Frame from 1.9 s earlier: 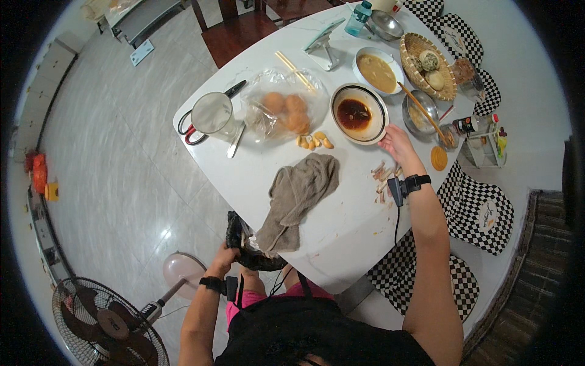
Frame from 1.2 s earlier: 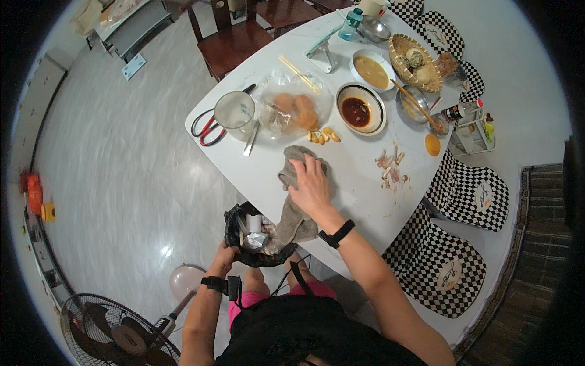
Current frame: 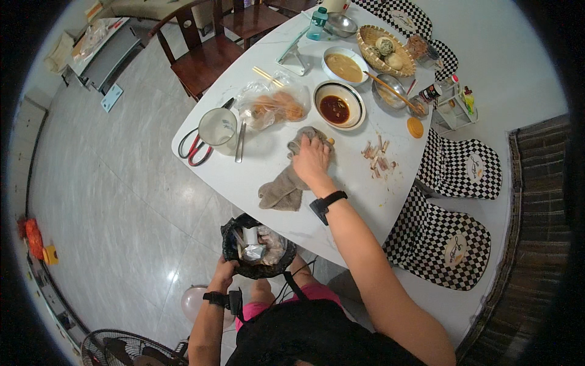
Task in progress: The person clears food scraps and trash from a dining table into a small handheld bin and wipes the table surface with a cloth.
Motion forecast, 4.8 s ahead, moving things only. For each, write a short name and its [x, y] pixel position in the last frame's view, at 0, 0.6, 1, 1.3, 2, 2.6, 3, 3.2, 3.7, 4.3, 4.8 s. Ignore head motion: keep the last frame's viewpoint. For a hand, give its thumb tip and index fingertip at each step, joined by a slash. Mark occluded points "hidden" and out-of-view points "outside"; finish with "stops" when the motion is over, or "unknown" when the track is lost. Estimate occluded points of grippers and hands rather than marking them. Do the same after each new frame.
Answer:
small bin with black liner: [257, 246] [254, 246] [253, 243] [257, 243] [280, 251] [269, 255] [269, 263] [270, 265] [276, 265] [273, 267] [273, 269]
gray-brown cloth: [294, 172] [301, 160] [285, 201] [323, 194] [367, 234] [423, 171] [406, 141] [408, 148] stops
round yellow lid: [415, 127] [415, 127] [415, 127] [415, 127] [415, 127] [415, 127] [415, 127] [415, 127] [410, 125] [435, 130] [435, 133]
pile of garlic cloves: [330, 141] [334, 152] [336, 160] stops
left hand: [238, 263]/[236, 251] [234, 263]/[233, 252] [232, 255]/[231, 244] [234, 252]/[235, 240] [257, 255]/[260, 243] [254, 253]/[256, 242] [263, 269]/[262, 261] [266, 271]/[264, 264] [273, 273]/[268, 265] stops
right hand: [298, 155]/[306, 137] [307, 148]/[313, 136] [280, 209]/[289, 179] [336, 203]/[341, 180] [342, 251]/[363, 231] [430, 169]/[434, 161] [403, 145]/[405, 132] [408, 134]/[409, 130] [404, 130]/[417, 126] [447, 129]/[428, 126] [447, 131]/[428, 127]

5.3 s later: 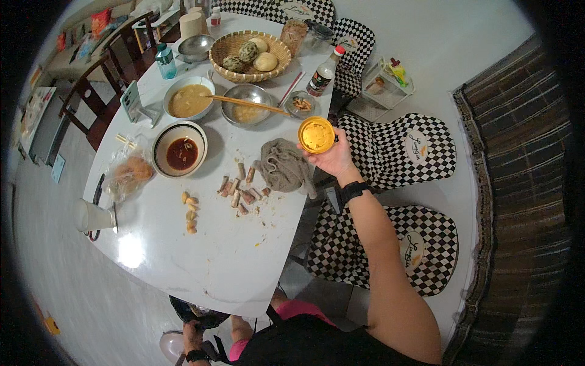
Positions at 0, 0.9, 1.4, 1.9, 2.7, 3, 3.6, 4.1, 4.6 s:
small bin with black liner: [197, 313] [195, 311] [196, 311] [199, 308] [200, 308] [200, 299] [189, 309] [193, 305] [205, 310]
gray-brown cloth: [285, 166] [285, 166] [285, 166] [285, 166] [285, 166] [285, 166] [285, 166] [285, 166] [297, 154]
round yellow lid: [316, 135] [309, 134] [316, 137] [312, 135] [277, 161] [218, 273] [193, 323] [200, 312] [213, 308]
left hand: [199, 321]/[196, 313] [197, 321]/[193, 312] [199, 320]/[197, 313] [200, 318]/[197, 314] [200, 321]/[198, 317] [200, 320]/[196, 314] [189, 337]/[184, 329] [189, 330]/[184, 321] [206, 327]/[204, 325]
right hand: [333, 127]/[307, 130] [307, 135]/[310, 134] [312, 149]/[329, 124] [310, 147]/[324, 121] [299, 146]/[266, 158] [223, 267]/[219, 271] [206, 329]/[184, 318] [254, 211]/[251, 182] [297, 158]/[296, 140]

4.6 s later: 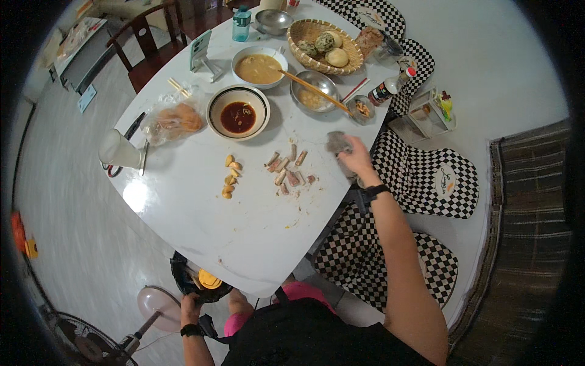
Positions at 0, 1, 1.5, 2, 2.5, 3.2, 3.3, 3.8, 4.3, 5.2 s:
small bin with black liner: [200, 278] [209, 278] [210, 280] [208, 281] [207, 281] [207, 281] [209, 278] [215, 277] stops
gray-brown cloth: [342, 150] [285, 211] [330, 179] [313, 145] [306, 127] [279, 155] [275, 166] [328, 156] [276, 206] [222, 269]
round yellow lid: [209, 278] [218, 278] [218, 281] [218, 280] [217, 280] [217, 281] [218, 278] [223, 279] [225, 278] [220, 279]
pile of bone scraps: [289, 169] [274, 176] [262, 184] [262, 184] [262, 184] [264, 184] [263, 192] [262, 204] [260, 206] [227, 208]
left hand: [196, 295]/[195, 292] [200, 292]/[198, 286] [200, 297]/[198, 289] [204, 297]/[201, 289] [202, 296]/[199, 290] [202, 298]/[198, 293] [203, 296]/[199, 288] [207, 293]/[204, 283] [206, 291]/[203, 280] [204, 288]/[200, 272]
right hand: [341, 154]/[344, 137] [287, 226]/[292, 204] [329, 178]/[338, 163] [309, 152]/[312, 133] [305, 126]/[310, 108] [278, 164]/[272, 144] [276, 178]/[268, 158] [326, 152]/[329, 137] [277, 218]/[278, 196] [231, 273]/[222, 254]

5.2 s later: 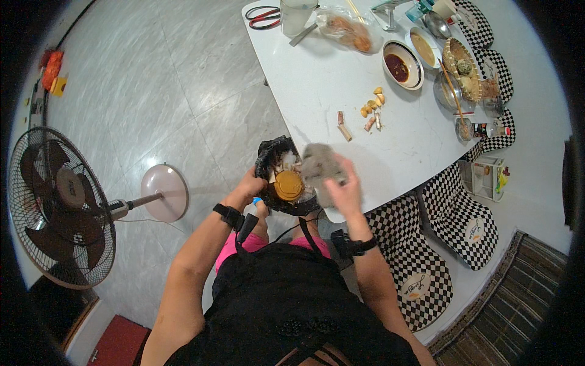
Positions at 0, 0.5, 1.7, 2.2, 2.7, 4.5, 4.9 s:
small bin with black liner: [286, 178] [289, 184] [275, 170] [276, 163] [279, 162] [282, 180] [283, 181]
gray-brown cloth: [323, 171] [381, 161] [405, 121] [390, 99] [360, 114] [338, 156] [325, 169]
round yellow lid: [289, 185] [290, 191] [282, 176] [284, 169] [288, 167] [285, 188] [284, 189]
pile of garlic cloves: [373, 102] [373, 102] [373, 102] [368, 104] [337, 125] [281, 179] hidden
pile of bone scraps: [360, 124] [360, 124] [360, 124] [360, 124] [338, 139] hidden hidden
left hand: [268, 184]/[270, 168] [267, 188]/[271, 177] [257, 178]/[260, 165] [262, 169]/[263, 157] [265, 168]/[268, 158] [260, 187]/[264, 175] [261, 186]/[264, 175]
right hand: [329, 180]/[334, 156] [373, 171]/[390, 154] [403, 122]/[413, 110] [383, 108]/[381, 85] [356, 130]/[348, 103] [359, 164]/[360, 139] [326, 194]/[331, 171]

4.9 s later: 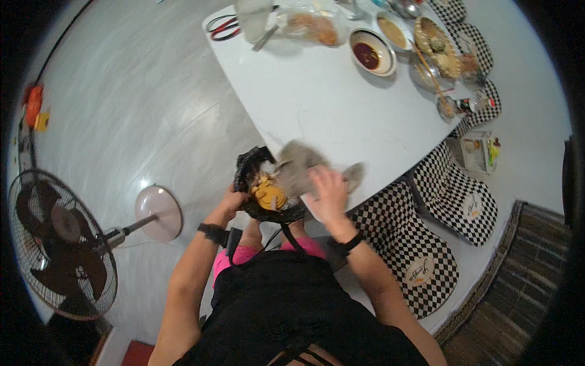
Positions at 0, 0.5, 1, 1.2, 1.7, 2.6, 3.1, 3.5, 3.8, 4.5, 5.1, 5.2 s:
small bin with black liner: [268, 187] [261, 187] [249, 189] [250, 187] [248, 187] [246, 188] [250, 185] [247, 176] [241, 170] [254, 178] [248, 184] [248, 185]
gray-brown cloth: [306, 169] [375, 148] [402, 139] [410, 132] [387, 147] [426, 112] [390, 103] [333, 75] [294, 68] [349, 127] [337, 143] [337, 143]
round yellow lid: [271, 195] [263, 195] [256, 194] [257, 193] [255, 192] [253, 191] [262, 189] [257, 183] [248, 180] [258, 188] stops
left hand: [247, 195]/[248, 184] [238, 197]/[239, 186] [232, 199]/[231, 190] [235, 198]/[234, 189] [235, 198]/[236, 190] [238, 198]/[239, 187] [242, 194]/[241, 184] [234, 195]/[233, 186] [226, 191]/[224, 182] [234, 192]/[234, 181] stops
right hand: [312, 194]/[313, 171] [372, 172]/[379, 156] [406, 156]/[412, 142] [405, 155]/[413, 143] [390, 166]/[396, 149] [426, 126]/[434, 114] [388, 119]/[390, 97] [331, 89]/[331, 66] [298, 80]/[286, 59] [365, 139]/[364, 120] [403, 125]/[401, 123] [430, 122]/[426, 124]

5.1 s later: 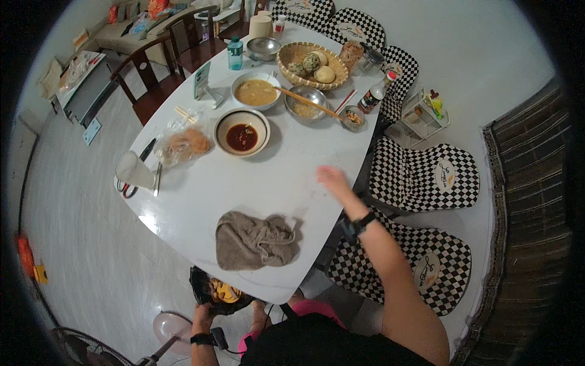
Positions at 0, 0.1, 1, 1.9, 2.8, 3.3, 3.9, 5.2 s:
small bin with black liner: [219, 293] [220, 293] [212, 301] [206, 291] [203, 292] [202, 293] [202, 289] [197, 305]
round yellow lid: [228, 293] [229, 294] [221, 300] [214, 301] [211, 305] [211, 302] [210, 300] hidden
glass ashtray: [353, 118] [353, 118] [343, 139] [224, 266] [191, 307] [194, 282] [225, 240] [243, 191]
left hand: [209, 305]/[209, 297] [211, 306]/[211, 298] [211, 319]/[212, 318] [202, 317]/[198, 310] [200, 314]/[195, 304] [202, 315]/[195, 304] [196, 312]/[196, 308] [210, 320]/[211, 319]
right hand: [310, 176]/[310, 172] [341, 147]/[340, 149] [351, 141]/[350, 141] [239, 271]/[236, 249] [214, 304]/[195, 305] [205, 297]/[205, 275] [237, 248]/[232, 248] [334, 151]/[333, 154]

